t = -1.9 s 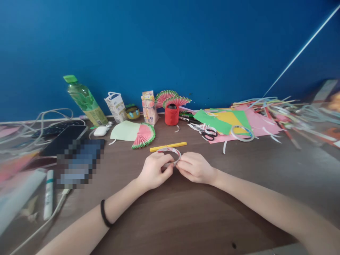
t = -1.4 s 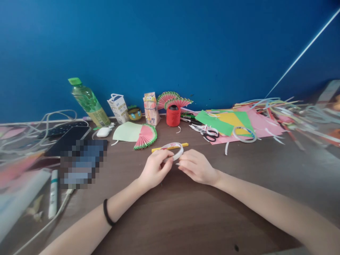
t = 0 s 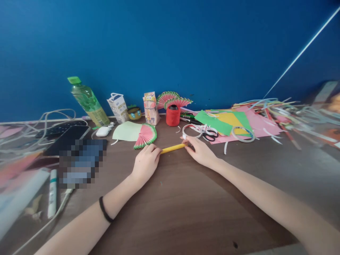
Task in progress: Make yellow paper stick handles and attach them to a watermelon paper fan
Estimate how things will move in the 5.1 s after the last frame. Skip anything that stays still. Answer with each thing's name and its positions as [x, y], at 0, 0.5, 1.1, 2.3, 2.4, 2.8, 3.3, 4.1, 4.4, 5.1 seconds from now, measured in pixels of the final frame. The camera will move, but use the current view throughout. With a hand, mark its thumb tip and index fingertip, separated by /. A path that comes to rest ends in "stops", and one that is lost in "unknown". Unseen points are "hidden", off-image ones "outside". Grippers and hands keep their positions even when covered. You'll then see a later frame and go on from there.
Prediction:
folded yellow paper strip: [171, 149] [181, 158] [178, 156] [180, 158] stops
left hand: [159, 152]/[160, 153] [169, 165]/[173, 162] [167, 161]/[168, 162] [179, 180]/[179, 167] [177, 180]/[179, 167] [174, 181]/[177, 169] [178, 180]/[175, 170] [178, 180]/[175, 170] [178, 180]/[175, 170] [179, 182]/[175, 167]
right hand: [186, 147]/[180, 140] [184, 145]/[184, 150] [181, 152]/[184, 157] [171, 162]/[177, 165] stops

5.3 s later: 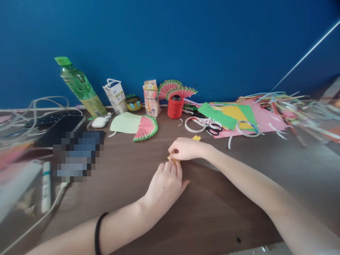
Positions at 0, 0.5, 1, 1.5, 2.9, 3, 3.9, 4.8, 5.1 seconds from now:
white double-sided tape roll: [195, 125] [195, 125] [195, 125] [195, 125] [161, 133] [158, 133] [159, 136] [160, 141] [161, 142]
left hand: [184, 178]/[177, 160] [183, 177]/[176, 162] [183, 176]/[176, 163] [182, 171]/[173, 156] [164, 141]/[165, 146] [163, 140]/[163, 146] [163, 142]/[162, 147] [163, 147]/[167, 147] [162, 148]/[163, 152]
right hand: [172, 157]/[179, 160] [170, 156]/[180, 158] [176, 153]/[186, 152] [175, 151]/[187, 150] [178, 128]/[169, 125] [177, 131]/[164, 124] [168, 135]/[172, 129] [171, 145]/[175, 152] [170, 146]/[174, 154]

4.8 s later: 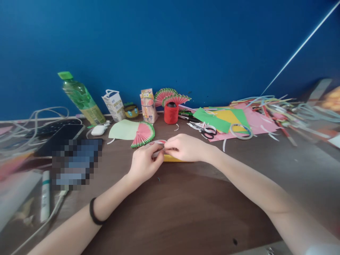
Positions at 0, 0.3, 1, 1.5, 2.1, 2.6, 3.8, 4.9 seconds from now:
left hand: [159, 152]/[164, 152] [158, 154]/[159, 157] [162, 150]/[163, 152] [161, 152]/[165, 148] [163, 153]/[164, 154] [163, 151]/[163, 154] [163, 154]/[163, 158] [162, 149]/[160, 153]
right hand: [167, 151]/[171, 157] [166, 152]/[170, 159] [180, 167]/[173, 159] [185, 153]/[178, 154] [178, 156]/[170, 156] [176, 155]/[166, 157] [171, 152]/[169, 156] [167, 149]/[167, 155]

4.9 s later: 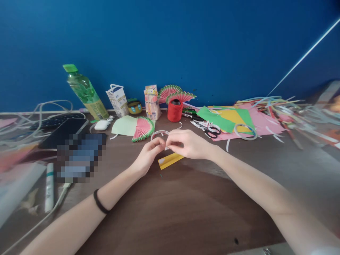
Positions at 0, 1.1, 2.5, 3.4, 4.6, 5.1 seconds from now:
folded yellow paper strip: [174, 158] [171, 151] [168, 139] [169, 138] [171, 138] [172, 141]
left hand: [166, 145]/[164, 150] [164, 150]/[164, 140] [168, 148]/[160, 136] [166, 147]/[160, 135] [164, 146]/[159, 135] [164, 147]/[162, 136]
right hand: [171, 146]/[171, 151] [172, 141]/[171, 141] [166, 143]/[166, 143] [167, 143]/[168, 147] [167, 144]/[170, 147] [170, 142]/[164, 137]

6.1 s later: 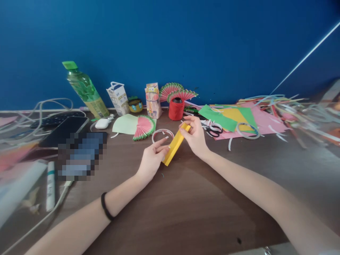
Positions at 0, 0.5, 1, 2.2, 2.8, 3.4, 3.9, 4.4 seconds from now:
folded yellow paper strip: [176, 145] [175, 146] [172, 151] [172, 153] [170, 153] [169, 153] stops
right hand: [181, 129]/[185, 120] [180, 130]/[184, 120] [174, 135]/[177, 126] [174, 134]/[174, 134] [172, 136]/[175, 138] [171, 143]/[173, 144] stops

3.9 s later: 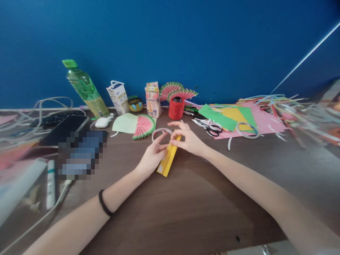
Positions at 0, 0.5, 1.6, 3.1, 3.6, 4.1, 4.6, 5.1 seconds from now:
folded yellow paper strip: [169, 154] [170, 154] [169, 155] [169, 162] [172, 155] stops
left hand: [170, 152]/[167, 133] [170, 152]/[167, 133] [169, 151]/[167, 134] [167, 146]/[168, 134] [161, 145]/[164, 146] [168, 138]/[165, 138] [169, 140]/[166, 139] [167, 139]/[168, 139]
right hand: [171, 142]/[173, 144] [170, 141]/[173, 143] [170, 145]/[172, 141] [170, 143]/[171, 141] [178, 139]/[177, 140] [173, 138]/[165, 134] [171, 140]/[168, 141] [170, 139]/[165, 140]

